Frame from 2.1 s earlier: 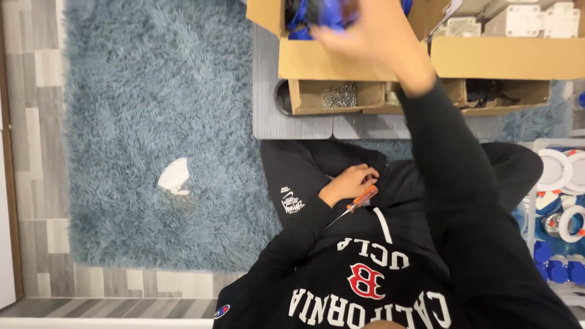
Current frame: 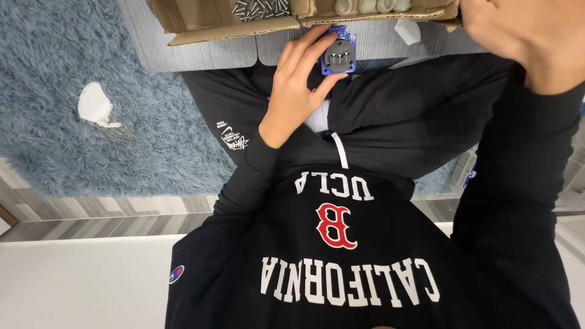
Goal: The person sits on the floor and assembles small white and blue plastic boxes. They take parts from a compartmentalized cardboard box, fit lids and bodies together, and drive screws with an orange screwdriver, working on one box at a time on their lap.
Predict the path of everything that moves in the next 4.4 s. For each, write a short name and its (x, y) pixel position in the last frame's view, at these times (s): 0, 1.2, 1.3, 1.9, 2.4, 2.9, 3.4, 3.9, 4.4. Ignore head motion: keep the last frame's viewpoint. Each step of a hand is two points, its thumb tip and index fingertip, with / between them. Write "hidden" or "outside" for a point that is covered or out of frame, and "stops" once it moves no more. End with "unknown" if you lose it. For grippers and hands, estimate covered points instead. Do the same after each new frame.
black rubber gasket: hidden outside (542, 15) (384, 85) (359, 103) (354, 98) (352, 99) (351, 97) (350, 66)
left hand: (346, 70)/(334, 36) (348, 69)/(338, 30) (346, 68)/(335, 32) (345, 94)/(352, 72) (343, 114)/(354, 113) (334, 111)/(342, 114) (330, 107)/(340, 110) (334, 111)/(342, 117) (331, 72)/(344, 76)
right hand: outside/(507, 9) (532, 3)/outside (560, 23)/(550, 15) (409, 85)/(413, 77) (370, 89)/(374, 66) (370, 108)/(374, 83) (360, 112)/(360, 104) (366, 112)/(368, 109) (364, 76)/(362, 74)

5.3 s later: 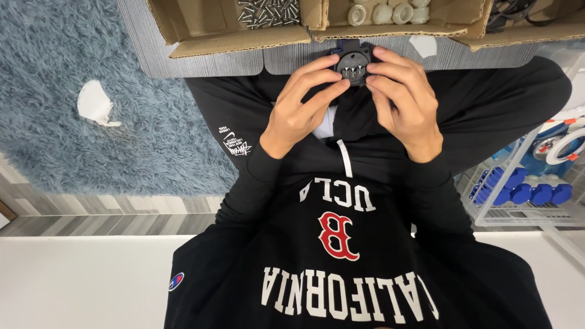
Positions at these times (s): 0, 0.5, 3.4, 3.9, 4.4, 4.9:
blue socket with flip lid: (353, 66) (354, 67) (270, 121) (310, 144) (333, 182) (341, 180)
black rubber gasket: (353, 66) (354, 68) (270, 124) hidden hidden hidden
white plastic box body: hidden hidden (479, 105) (348, 155) (348, 166) (341, 167)
left hand: (336, 84)/(347, 82) (334, 85)/(342, 84) (278, 146)/(264, 99) (301, 158)/(307, 134) (334, 200)/(324, 170) (339, 198)/(337, 174)
right hand: (370, 77)/(369, 81) (374, 81)/(369, 81) (449, 131)/outside (341, 171)/(354, 137) (336, 176)/(358, 148) (334, 179)/(357, 156)

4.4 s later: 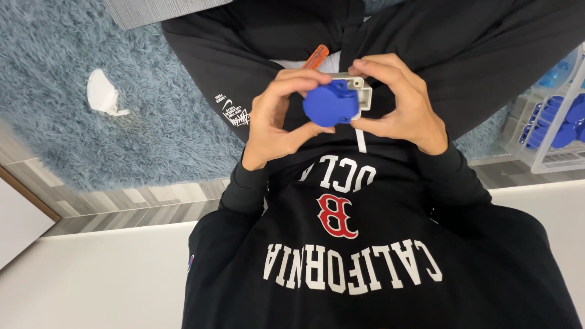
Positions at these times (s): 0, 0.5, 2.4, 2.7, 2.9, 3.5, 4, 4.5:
blue socket with flip lid: (330, 103) (342, 106) (296, 93) (290, 91) (301, 89) (332, 95) (333, 96) (338, 105)
white plastic box body: (351, 92) (340, 89) (302, 72) (296, 69) (304, 67) (330, 72) (331, 71) (337, 80)
small white cable gland: hidden hidden hidden hidden (395, 28) (372, 73) (363, 74) (363, 85)
left hand: (337, 128)/(316, 86) (342, 126)/(334, 93) (311, 94)/(296, 41) (301, 92)/(287, 40) (310, 91)/(286, 36) (343, 103)/(313, 52) (347, 104)/(317, 56) (356, 118)/(324, 66)

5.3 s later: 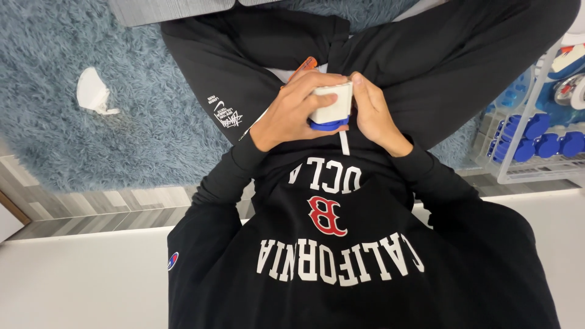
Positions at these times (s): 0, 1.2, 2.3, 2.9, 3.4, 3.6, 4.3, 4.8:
blue socket with flip lid: (329, 123) outside outside stops
white plastic box body: (331, 102) outside stops
orange screwdriver: (303, 69) (292, 86) outside outside outside (389, 14) (390, 51) (387, 51)
small metal screw: hidden hidden hidden hidden outside (252, 32) (271, 60) (266, 59)
left hand: (350, 123)/(337, 98) (323, 2)/outside (339, 10)/outside (268, 57)/(250, 37) (247, 61)/(237, 46) (238, 64)/(230, 42) (265, 63)/(267, 56) (260, 63)/(260, 54)
right hand: (361, 77)/(346, 99) (307, 82)/(306, 71) outside outside outside outside (465, 39)/(466, 29) (463, 39)/(466, 29)

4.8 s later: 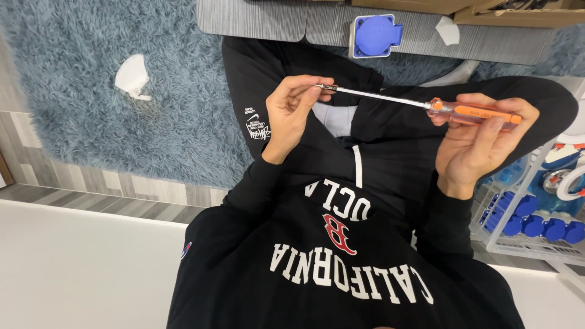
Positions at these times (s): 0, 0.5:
left hand: (317, 89)/(319, 82) (326, 99)/(331, 94)
right hand: (500, 114)/(501, 106) (478, 101)/(531, 82)

